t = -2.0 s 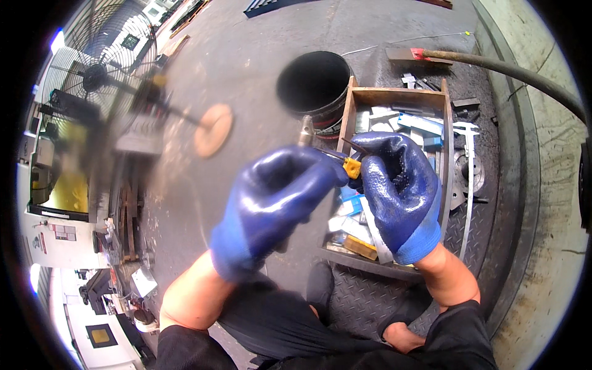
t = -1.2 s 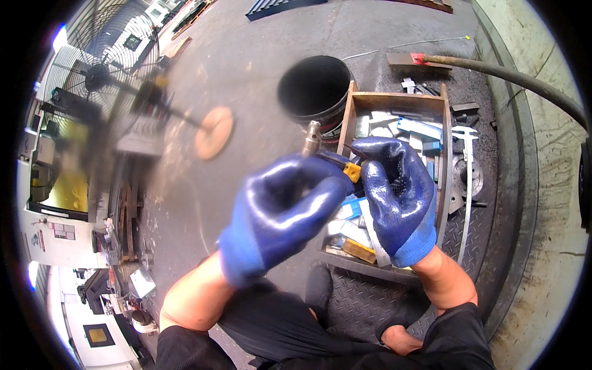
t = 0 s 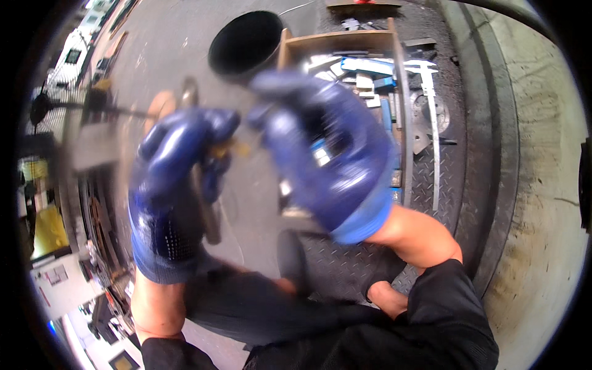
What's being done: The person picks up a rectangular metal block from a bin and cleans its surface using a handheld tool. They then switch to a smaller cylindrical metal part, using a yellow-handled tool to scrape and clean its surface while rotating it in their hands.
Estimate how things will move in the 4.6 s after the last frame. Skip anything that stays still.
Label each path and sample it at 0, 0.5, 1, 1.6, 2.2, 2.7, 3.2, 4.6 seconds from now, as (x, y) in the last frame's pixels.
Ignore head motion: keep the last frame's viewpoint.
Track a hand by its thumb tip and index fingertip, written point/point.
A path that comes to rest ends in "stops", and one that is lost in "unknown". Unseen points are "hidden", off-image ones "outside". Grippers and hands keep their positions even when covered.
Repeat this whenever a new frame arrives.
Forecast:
cylindrical metal tool bar: (199, 166) (181, 172) (204, 172) (190, 134) (186, 145) (207, 157) (206, 162) (219, 167)
yellow-handled torx key: (225, 149) (208, 129) (245, 128) (259, 115) (278, 111) (275, 121) (314, 86) (293, 92)
left hand: (193, 141)/(213, 118) (152, 151)/(193, 101) (223, 155)/(244, 113) (223, 127)/(248, 127) (214, 128)/(238, 127) (253, 146)/(264, 143) (185, 146)/(216, 171) (198, 172)/(237, 180)
right hand: (281, 118)/(275, 79) (372, 70)/(366, 55) (266, 135)/(259, 119) (275, 141)/(269, 110) (305, 123)/(298, 98) (285, 131)/(276, 106) (324, 93)/(309, 69) (297, 118)/(297, 79)

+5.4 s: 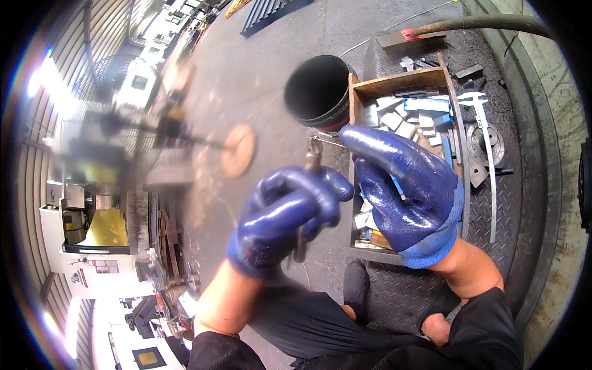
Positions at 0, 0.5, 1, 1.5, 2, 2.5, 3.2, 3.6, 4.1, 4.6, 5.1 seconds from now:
cylindrical metal tool bar: (306, 197) (308, 197) (308, 198) (307, 195) (307, 194) (309, 194) (313, 194) (312, 193) (318, 191) (323, 194) (323, 195)
yellow-handled torx key: (354, 154) (356, 157) (354, 153) (356, 155) (358, 150) (362, 152) (358, 148) (352, 150) (354, 149) (352, 147) (362, 141)
left hand: (299, 198)/(322, 207) (305, 199)/(323, 208) (306, 198)/(324, 207) (307, 195)/(325, 205) (309, 194)/(327, 202) (315, 192)/(330, 197) (313, 193)/(330, 201) (312, 190)/(328, 202) (306, 189)/(325, 205) (308, 180)/(329, 200) (315, 180)/(334, 199)
right hand: (366, 173)/(353, 135) (363, 174)/(350, 134) (368, 169)/(353, 136) (366, 172)/(350, 138) (363, 168)/(351, 136) (366, 167)/(352, 134) (363, 160)/(347, 136) (359, 158)/(335, 139) (363, 155)/(338, 138) (365, 151)/(340, 137) (377, 142)/(353, 129)

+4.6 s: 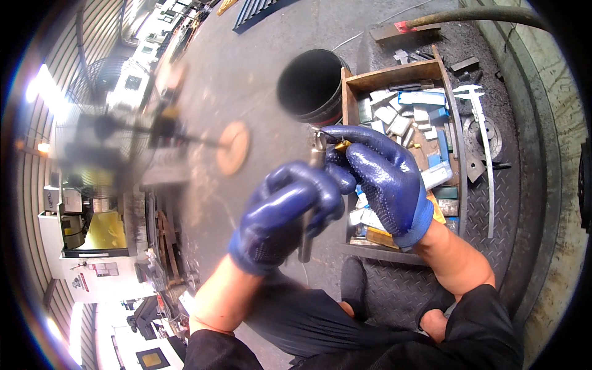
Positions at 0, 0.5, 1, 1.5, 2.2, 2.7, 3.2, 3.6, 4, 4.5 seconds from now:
cylindrical metal tool bar: (312, 195) (311, 196) (310, 200) (286, 198) (312, 254) (284, 272) (298, 285) (299, 304) (294, 300) (319, 295)
yellow-handled torx key: (342, 145) (353, 139) (367, 133) (380, 136) (344, 243) (314, 261) (306, 264) (337, 291) (359, 312) (390, 288)
left hand: (295, 182)/(318, 201) (303, 182)/(324, 200) (298, 188)/(312, 199) (289, 180)/(308, 185) (322, 245)/(329, 245) (281, 258)/(291, 249) (310, 274)/(313, 269) (308, 294)/(313, 291) (301, 295)/(305, 294) (332, 293)/(334, 292)
right hand: (355, 149)/(329, 135) (368, 139)/(343, 126) (388, 137)/(357, 122) (391, 139)/(368, 128) (344, 238)/(338, 240) (313, 262)/(311, 260) (319, 264)/(309, 267) (351, 299)/(336, 294) (360, 314)/(357, 315) (390, 289)/(392, 287)

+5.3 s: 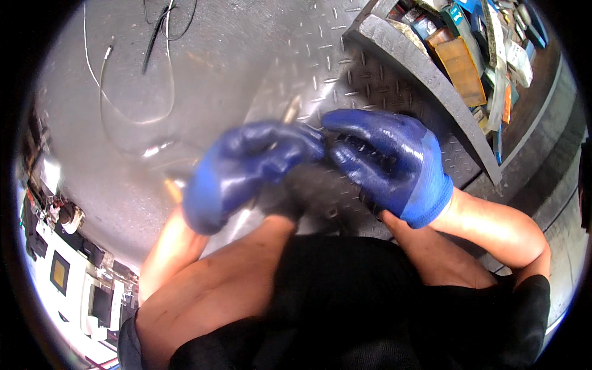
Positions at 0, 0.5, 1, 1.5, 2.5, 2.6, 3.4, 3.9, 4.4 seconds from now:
cylindrical metal tool bar: (270, 151) (274, 170) (278, 169) (273, 180) (269, 186) (269, 185) (272, 181) stops
left hand: (290, 156)/(305, 146) (286, 164)/(302, 149) (295, 176)/(307, 162) (271, 188)/(284, 167) (267, 201)/(287, 188) (268, 203)/(288, 189) (266, 198)/(283, 184) (271, 199)/(288, 180) (273, 190)/(280, 177)
right hand: (340, 156)/(334, 123) (327, 165)/(301, 136) (333, 142)/(320, 124) (328, 126)/(313, 114) (329, 138)/(308, 125) (328, 138)/(308, 125) (326, 132)/(309, 117) (328, 133)/(313, 115) (326, 142)/(306, 117)

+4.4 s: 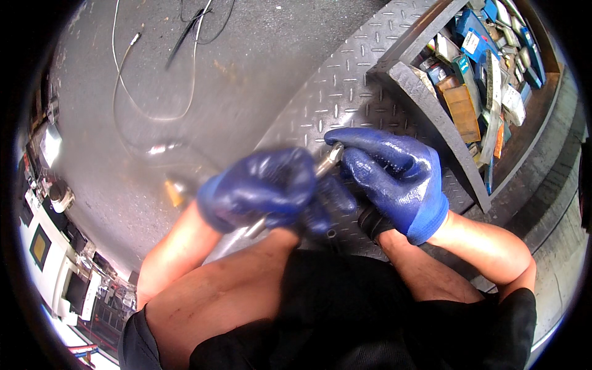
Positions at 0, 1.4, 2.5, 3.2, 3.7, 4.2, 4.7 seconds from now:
cylindrical metal tool bar: (296, 189) (288, 189) (293, 186) (296, 183) (295, 182) (294, 179) (290, 167)
left hand: (298, 198)/(302, 188) (297, 176)/(310, 172) (311, 180)/(317, 160) (313, 188)/(311, 169) (310, 185)/(313, 164) (310, 180)/(325, 148) (298, 147)/(325, 138)
right hand: (350, 161)/(335, 138) (341, 163)/(328, 134) (338, 163)/(324, 148) (337, 185)/(325, 156) (337, 182)/(323, 153) (335, 174)/(324, 143) (345, 151)/(337, 122)

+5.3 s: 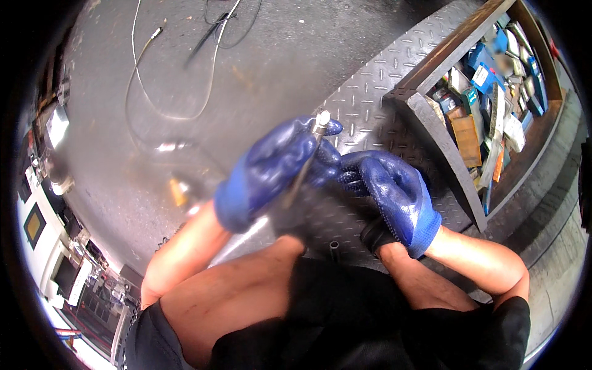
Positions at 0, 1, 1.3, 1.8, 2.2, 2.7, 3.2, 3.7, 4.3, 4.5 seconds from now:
cylindrical metal tool bar: (305, 161) (302, 157) (286, 144) (247, 117) (233, 109) (235, 112) (219, 130) (245, 114) (266, 105) (270, 104)
left hand: (307, 140)/(325, 131) (293, 131)/(320, 124) (298, 135)/(305, 112) (261, 103)/(265, 96) (253, 99)/(246, 85) (256, 95)/(257, 97) (238, 121)/(238, 111) (264, 98)/(266, 103) (293, 88)/(293, 89) (297, 86)/(296, 92)
right hand: (368, 168)/(348, 166) (373, 160)/(342, 166) (348, 165)/(313, 162) (271, 171)/(265, 138) (262, 158)/(253, 133) (293, 126)/(280, 133) (300, 163)/(301, 171) (302, 174)/(299, 180) (322, 200)/(309, 192) (337, 191)/(318, 186)

